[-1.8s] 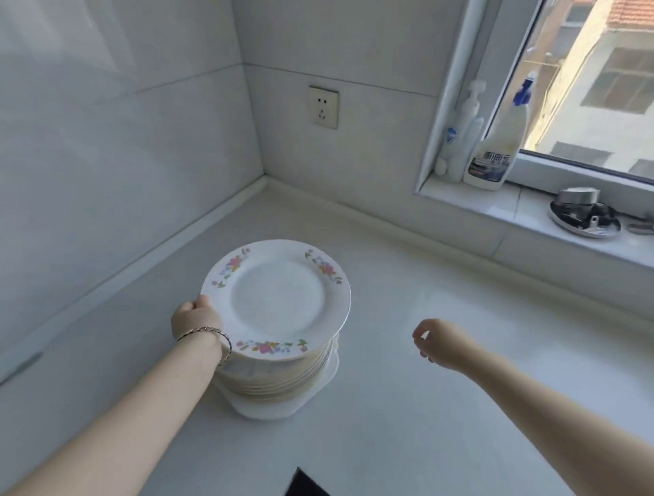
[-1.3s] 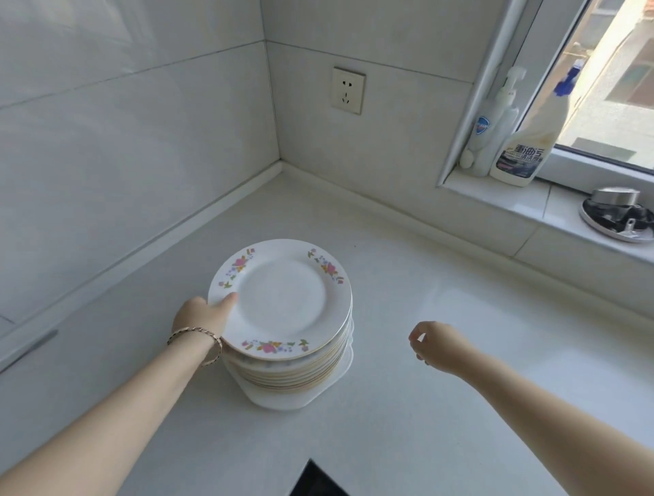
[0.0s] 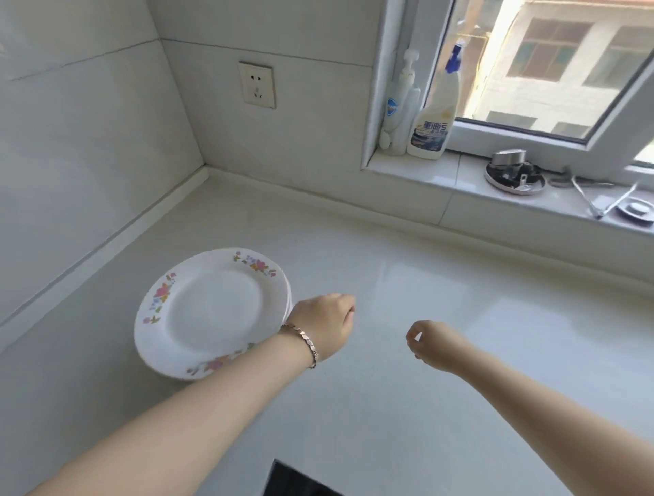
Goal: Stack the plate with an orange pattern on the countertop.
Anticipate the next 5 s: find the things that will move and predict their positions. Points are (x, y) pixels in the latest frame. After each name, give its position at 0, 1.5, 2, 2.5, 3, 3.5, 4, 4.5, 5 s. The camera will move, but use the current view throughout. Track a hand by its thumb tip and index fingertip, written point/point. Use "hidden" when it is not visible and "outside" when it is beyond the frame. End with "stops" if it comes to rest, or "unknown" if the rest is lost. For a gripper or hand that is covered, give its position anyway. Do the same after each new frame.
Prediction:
blue-rimmed plate with orange flowers: hidden outside outside (348, 321) (170, 325) (164, 318) (204, 344) stops
left hand: (347, 304)/(346, 306) outside (453, 357)/(462, 366) (191, 333)/(203, 342) (103, 367)/(119, 371) (125, 345)/(137, 351) (323, 296)/(327, 301) (601, 354)/(602, 362) outside
right hand: (413, 336)/(407, 340) outside outside (377, 267)/(372, 284) (277, 280)/(274, 299) (275, 295)/(273, 285) (414, 327)/(408, 334) outside outside

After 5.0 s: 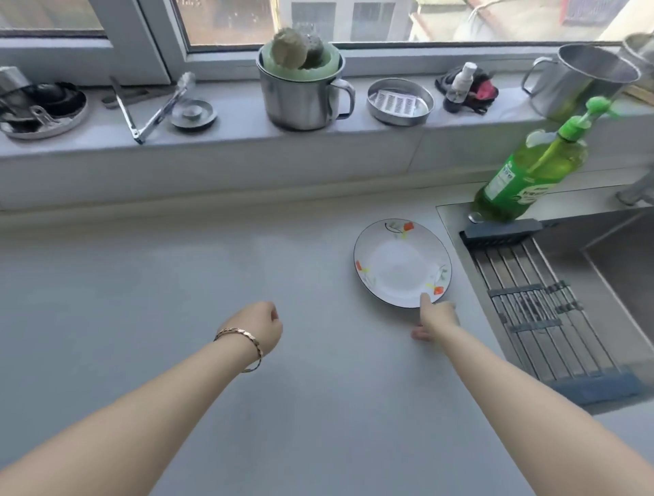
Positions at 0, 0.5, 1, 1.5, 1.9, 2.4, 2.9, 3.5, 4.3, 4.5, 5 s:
blue-rimmed plate with orange flowers: (403, 263) (387, 262) (103, 319) outside outside outside outside outside outside outside outside
left hand: (268, 316)/(273, 321) (210, 325)/(218, 333) outside unknown
right hand: (424, 297)/(429, 309) (420, 282)/(415, 281) (150, 288)/(145, 306) outside outside outside outside outside outside outside outside

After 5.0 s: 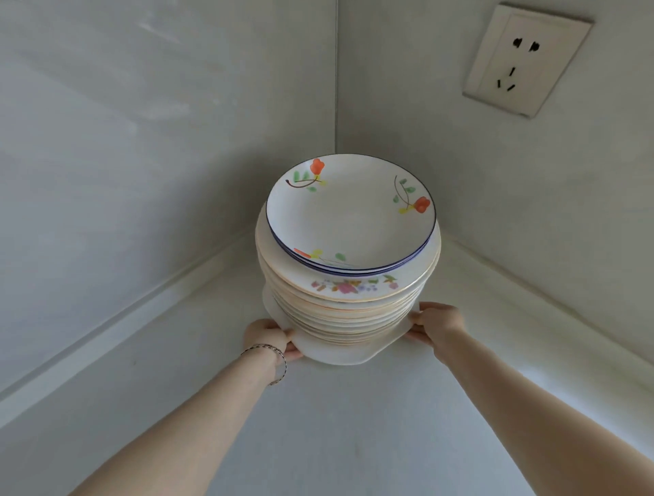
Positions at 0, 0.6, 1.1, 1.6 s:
white plate with pink flowers: (348, 286) (348, 231) stops
blue-rimmed plate with orange flowers: (349, 273) (342, 218) (341, 223) (343, 223)
blue-rimmed plate with orange flowers: (350, 212) (345, 168) stops
stack of white plates: (347, 318) (341, 267) stops
left hand: (293, 339)/(297, 333) (305, 300)/(305, 293) (303, 300)/(306, 291) (287, 146)/(268, 129)
right hand: (412, 322)/(408, 308) (406, 267)/(403, 257) (386, 293)/(380, 298) (399, 152)/(411, 142)

